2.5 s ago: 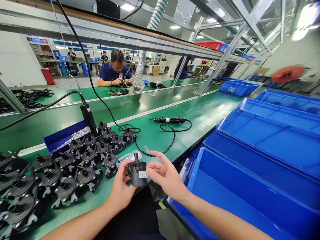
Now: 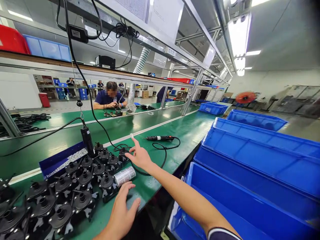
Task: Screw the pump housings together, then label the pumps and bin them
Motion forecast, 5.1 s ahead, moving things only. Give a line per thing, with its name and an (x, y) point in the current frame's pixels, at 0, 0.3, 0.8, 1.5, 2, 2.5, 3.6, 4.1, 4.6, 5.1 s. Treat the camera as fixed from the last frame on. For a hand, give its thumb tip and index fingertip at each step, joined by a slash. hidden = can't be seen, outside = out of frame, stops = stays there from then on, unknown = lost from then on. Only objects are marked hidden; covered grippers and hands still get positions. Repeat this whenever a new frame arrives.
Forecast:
black pump: (124, 155) (126, 155) (139, 191) (137, 191) (137, 191) (137, 191) (223, 217) hidden hidden hidden
roll of silver labels: (125, 176) (125, 176) (125, 176) (125, 176) (125, 176) (125, 176) (125, 176) (131, 181) stops
left hand: (137, 199)/(135, 187) (137, 198)/(132, 184) (144, 206)/(134, 177) (141, 200)/(132, 184) (141, 199)/(133, 184) (141, 198)/(132, 184) (148, 218)/(143, 189) (146, 221)/(143, 197) (125, 181)/(130, 178) (127, 180)/(130, 180)
right hand: (127, 155)/(132, 139) (129, 148)/(135, 136) (140, 172)/(141, 160) (141, 188)/(147, 197) (139, 189)/(144, 198) (138, 192)/(144, 200) (221, 209)/(225, 212) (139, 182)/(137, 172) (133, 181)/(134, 176) (136, 175)/(137, 181)

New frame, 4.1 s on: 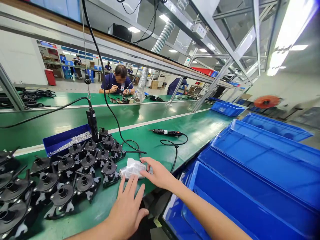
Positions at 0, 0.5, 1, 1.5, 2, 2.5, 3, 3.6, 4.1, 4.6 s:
black pump: (118, 151) (118, 151) (118, 151) (118, 151) (118, 151) (118, 151) (118, 151) (118, 151) (120, 150) (135, 179)
roll of silver labels: (134, 170) (135, 170) (134, 168) (134, 169) (133, 168) (134, 169) (136, 172) (128, 166) stops
left hand: (144, 208)/(144, 187) (128, 169)/(132, 167) (130, 168)/(133, 169) (131, 167)/(134, 166) (128, 163)/(129, 159) (127, 166)/(128, 160) (129, 167)/(128, 163) (136, 189)/(144, 183) (138, 186)/(135, 172) (138, 188)/(133, 168)
right hand: (141, 172)/(139, 161) (136, 170)/(136, 165) (139, 165)/(139, 171) (144, 171)/(142, 170) (141, 163)/(145, 149) (142, 164)/(143, 149) (142, 165)/(147, 145) (125, 147)/(133, 129) (127, 145)/(135, 127) (141, 159)/(149, 143)

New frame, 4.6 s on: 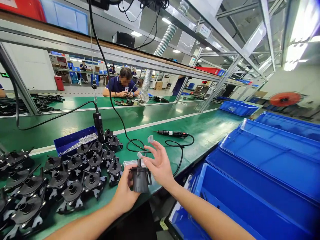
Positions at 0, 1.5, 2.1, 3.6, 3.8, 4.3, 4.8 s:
black pump: (141, 179) (141, 180) (202, 195) hidden hidden hidden hidden
black pump: (114, 171) (114, 171) (114, 171) (141, 180) (137, 175) stops
left hand: (144, 187)/(138, 168) (144, 185)/(140, 170) (149, 192)/(150, 174) (149, 193)/(141, 167) (147, 188)/(137, 165) stops
right hand: (146, 159)/(153, 143) (148, 182)/(156, 158) (204, 196)/(203, 164) (149, 164)/(154, 150) (148, 170)/(150, 155) (144, 172)/(147, 159) (142, 174)/(147, 159)

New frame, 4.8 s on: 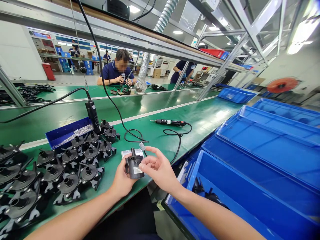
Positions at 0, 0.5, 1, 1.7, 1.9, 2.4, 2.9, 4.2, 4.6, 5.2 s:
black pump: (135, 166) (135, 167) (159, 165) (207, 179) hidden hidden hidden hidden hidden hidden
black pump: (106, 149) (106, 149) (106, 149) (106, 149) (106, 149) (103, 150) (141, 172) (136, 165) (140, 170) hidden
roll of silver labels: (130, 155) (130, 155) (130, 155) (130, 155) (130, 155) (130, 155) (130, 155) (130, 155) (130, 155) (134, 162)
left hand: (145, 178)/(135, 157) (144, 178)/(135, 157) (147, 181)/(140, 159) (147, 177)/(145, 166) (147, 180)/(147, 171) (145, 177)/(142, 172) (146, 180)/(137, 157) (143, 175)/(132, 156) (140, 177)/(139, 161) (130, 160)/(129, 157)
right hand: (139, 165)/(144, 149) (141, 167)/(147, 149) (157, 171)/(161, 143) (214, 170)/(222, 162) (179, 147)/(182, 135) (106, 144)/(108, 129) (143, 154)/(143, 143) (139, 166)/(143, 168) (138, 177)/(140, 157) unknown

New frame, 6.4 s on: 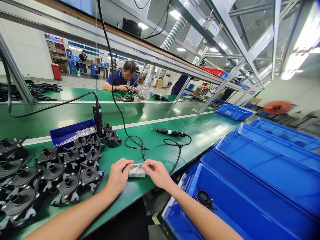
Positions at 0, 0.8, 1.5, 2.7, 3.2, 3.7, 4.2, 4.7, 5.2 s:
black pump: (113, 139) (113, 139) (113, 139) (129, 149) (133, 164) stops
roll of silver labels: (136, 171) (136, 170) (135, 174) (149, 160) stops
left hand: (132, 164)/(135, 165) (132, 165)/(132, 163) (130, 163)/(128, 169) (129, 161)/(116, 144) (135, 171)/(131, 155) stops
right hand: (141, 165)/(141, 169) (143, 167)/(144, 155) (136, 163)/(143, 142) (133, 141)/(142, 119) (148, 158)/(154, 139) (143, 163)/(148, 144) (142, 164)/(148, 145) stops

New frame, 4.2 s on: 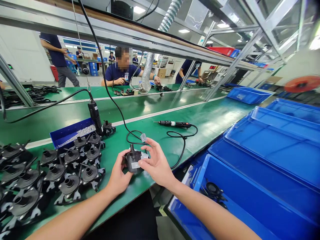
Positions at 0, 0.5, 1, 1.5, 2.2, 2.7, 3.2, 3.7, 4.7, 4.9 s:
black pump: (134, 161) (134, 161) (134, 160) (141, 168) hidden hidden hidden hidden hidden hidden
black pump: (108, 129) (108, 129) (108, 129) (108, 129) (108, 129) (105, 130) (124, 148) (132, 166) stops
roll of silver labels: (144, 157) (144, 157) (144, 157) (144, 157) (126, 163) (128, 165) (133, 164) (140, 156) stops
left hand: (135, 168)/(130, 152) (136, 168)/(130, 152) (135, 167)/(130, 152) (139, 179)/(140, 163) (140, 181)/(141, 166) (137, 176)/(138, 173) (135, 167)/(131, 159) (135, 172)/(128, 157) (137, 172)/(133, 155) (138, 173)/(133, 156)
right hand: (140, 161)/(146, 140) (139, 160)/(146, 140) (140, 162)/(146, 142) (138, 174)/(143, 142) (193, 192)/(175, 158) (103, 127)/(98, 113) (124, 133)/(134, 113) (143, 157)/(149, 140) (137, 163)/(143, 144) (138, 163)/(144, 145)

